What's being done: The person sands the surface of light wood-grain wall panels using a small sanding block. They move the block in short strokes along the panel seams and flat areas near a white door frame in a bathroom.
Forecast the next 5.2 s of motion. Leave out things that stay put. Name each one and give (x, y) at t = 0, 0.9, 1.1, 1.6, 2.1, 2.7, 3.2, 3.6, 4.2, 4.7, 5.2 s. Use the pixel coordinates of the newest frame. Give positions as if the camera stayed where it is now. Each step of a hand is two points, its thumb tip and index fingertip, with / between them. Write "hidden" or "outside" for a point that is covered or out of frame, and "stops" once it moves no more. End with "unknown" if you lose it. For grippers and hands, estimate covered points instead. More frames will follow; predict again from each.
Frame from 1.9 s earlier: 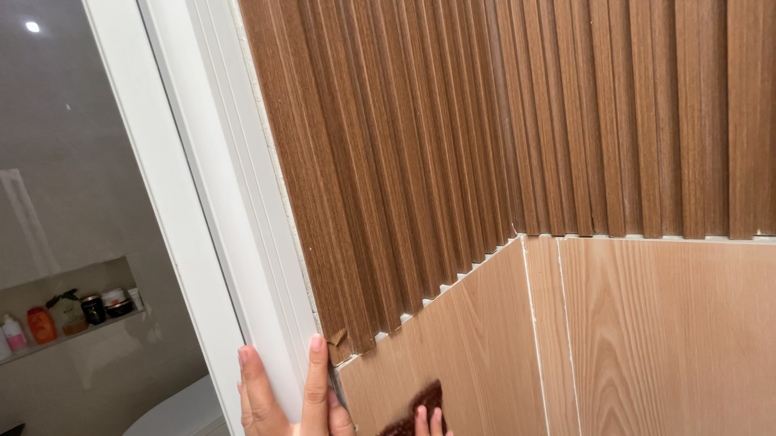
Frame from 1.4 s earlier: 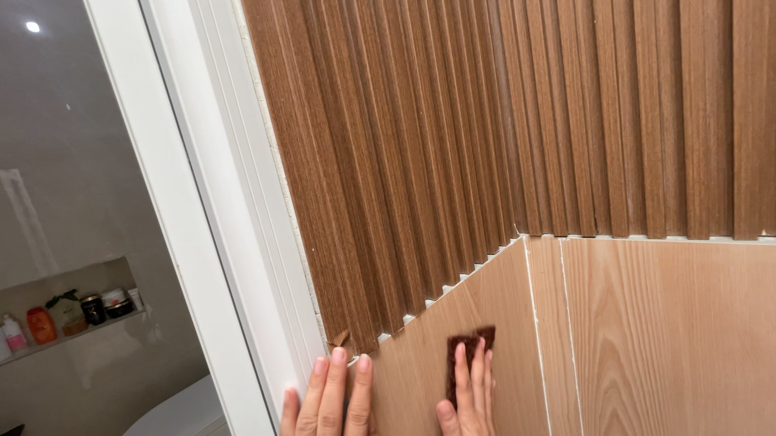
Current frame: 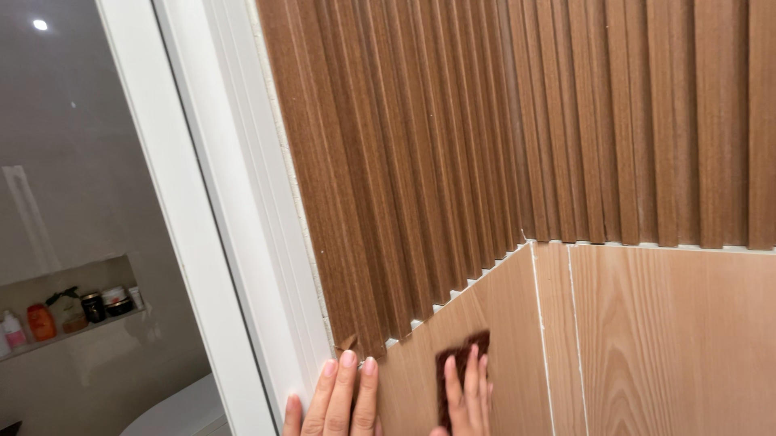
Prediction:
dark brown sanding pad: (460, 373) (473, 387) (469, 356) (503, 348) (484, 332) (509, 363) (498, 302) (511, 350) (508, 286) (506, 341) (510, 265)
left hand: (370, 402)/(365, 365) (368, 412)/(365, 363) (362, 412)/(360, 357) (363, 402)/(358, 344) (365, 406)/(359, 344) (364, 399)/(358, 338) (368, 396)/(362, 335) (370, 399)/(364, 338) (374, 398)/(372, 336) stops
right hand: (434, 428)/(453, 366) (455, 425)/(470, 369) (465, 383)/(469, 331) (497, 354)/(511, 325) (480, 351)/(485, 306) (500, 364)/(514, 337) (495, 314)/(502, 277) (503, 354)/(513, 322) (509, 295)/(509, 259) (510, 346)/(509, 314) (514, 266)/(513, 237)

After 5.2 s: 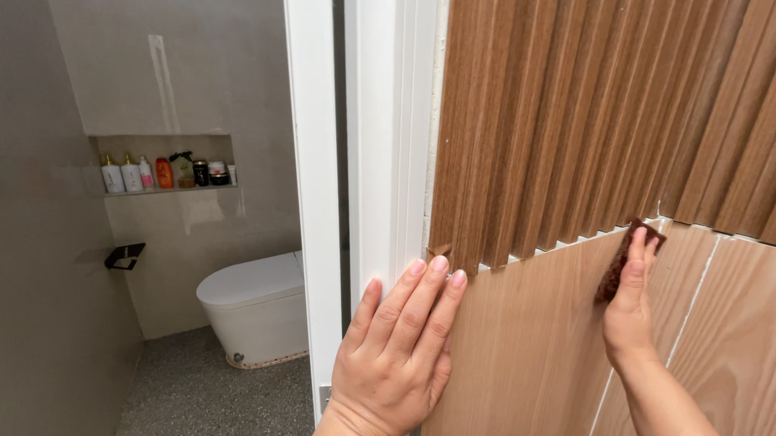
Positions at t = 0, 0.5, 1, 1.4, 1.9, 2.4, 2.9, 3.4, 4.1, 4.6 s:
dark brown sanding pad: (627, 258) (594, 320) (634, 245) (612, 324) (615, 270) (586, 347) (601, 295) (577, 360) (610, 334) (567, 366)
right hand: (638, 260)/(642, 228) (598, 323)/(610, 295) (647, 241)/(648, 212) (606, 314)/(623, 300) (628, 270)/(632, 239) (591, 341)/(605, 326) (609, 296)/(618, 265) (575, 366)/(588, 341) (615, 331)/(627, 311) (589, 368)/(581, 332)

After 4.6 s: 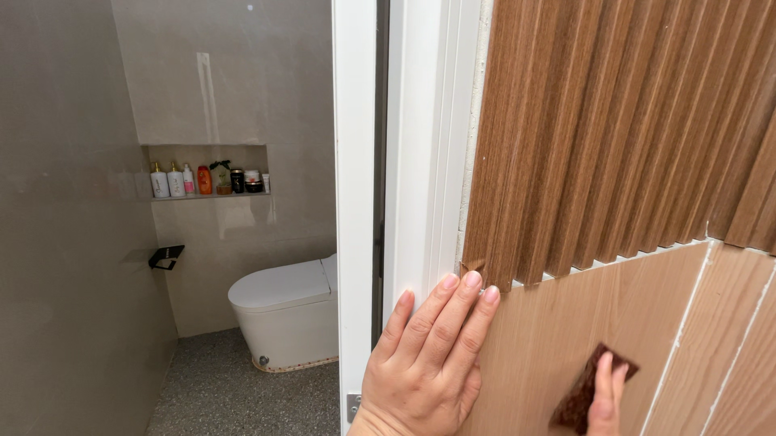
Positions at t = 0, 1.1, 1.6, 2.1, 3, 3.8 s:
dark brown sanding pad: (593, 388) (609, 370) (617, 399) (603, 352) (524, 422) outside
left hand: (467, 354)/(488, 290) (474, 355)/(490, 291) (475, 352)/(491, 290) (469, 348)/(493, 288) (466, 344)/(489, 287) (456, 346)/(470, 298)
right hand: (617, 391)/(608, 353) (627, 380)/(620, 345) (616, 371)/(626, 356) (591, 368)/(611, 328) outside/(526, 395) (479, 434)/(517, 410)

